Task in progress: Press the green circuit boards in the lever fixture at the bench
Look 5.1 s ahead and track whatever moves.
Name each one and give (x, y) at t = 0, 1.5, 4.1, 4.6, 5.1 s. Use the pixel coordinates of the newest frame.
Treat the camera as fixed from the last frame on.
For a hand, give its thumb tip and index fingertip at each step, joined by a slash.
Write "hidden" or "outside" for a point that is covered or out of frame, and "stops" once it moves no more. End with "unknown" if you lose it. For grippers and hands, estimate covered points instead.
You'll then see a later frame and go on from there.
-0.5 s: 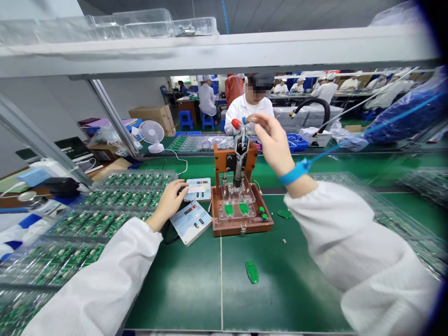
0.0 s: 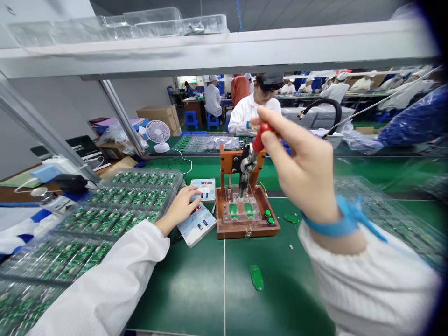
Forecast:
red-handled fixture lever: (260, 138) (254, 168) (257, 166) (254, 167) (253, 167)
left hand: (199, 197)/(201, 194) (207, 224)/(207, 197) unknown
right hand: (265, 131)/(253, 108) (255, 196)/(255, 176) (264, 189)/(256, 174) (260, 191)/(253, 174) (254, 196)/(257, 175)

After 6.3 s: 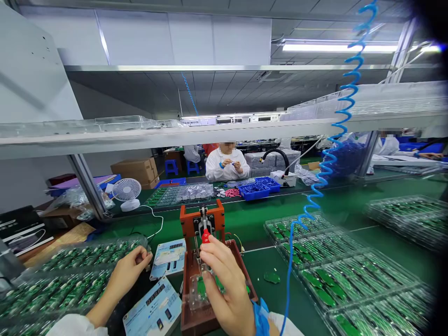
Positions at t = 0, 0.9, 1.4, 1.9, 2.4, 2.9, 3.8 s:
red-handled fixture lever: (206, 237) (203, 239) (205, 251) (200, 183) (201, 187) stops
green circuit board: hidden (216, 284) (216, 284) (216, 284) (216, 284) (221, 282) outside
left hand: (153, 253)/(143, 262) (151, 248)/(149, 262) (151, 250)/(149, 263) (152, 252)/(150, 264) (180, 268)/(185, 265) (196, 285)/(198, 279) outside
right hand: (209, 272)/(199, 252) (209, 265)/(198, 257) (206, 259)/(197, 246) (194, 169)/(192, 175) (228, 241)/(225, 236) (222, 277)/(223, 272) (396, 333)/(395, 330)

